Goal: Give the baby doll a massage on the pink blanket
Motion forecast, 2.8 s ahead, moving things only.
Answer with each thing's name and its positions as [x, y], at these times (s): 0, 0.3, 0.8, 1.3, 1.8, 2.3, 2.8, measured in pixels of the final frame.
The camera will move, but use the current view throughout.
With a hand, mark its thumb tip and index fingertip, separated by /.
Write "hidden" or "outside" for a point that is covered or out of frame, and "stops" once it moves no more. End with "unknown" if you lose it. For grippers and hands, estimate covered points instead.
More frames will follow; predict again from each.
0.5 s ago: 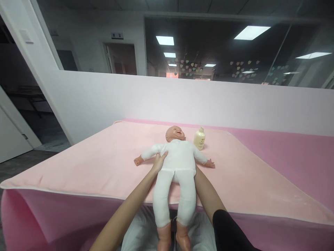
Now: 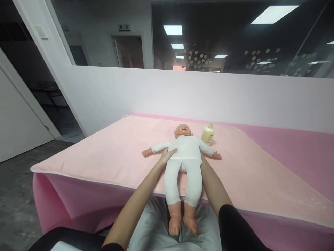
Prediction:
left hand: [178, 149]/[176, 147] [178, 148]/[173, 146] [179, 147]/[172, 145] [175, 142]/[173, 143] [186, 130]/[185, 125] [184, 128]/[182, 124] [180, 126]/[182, 124]

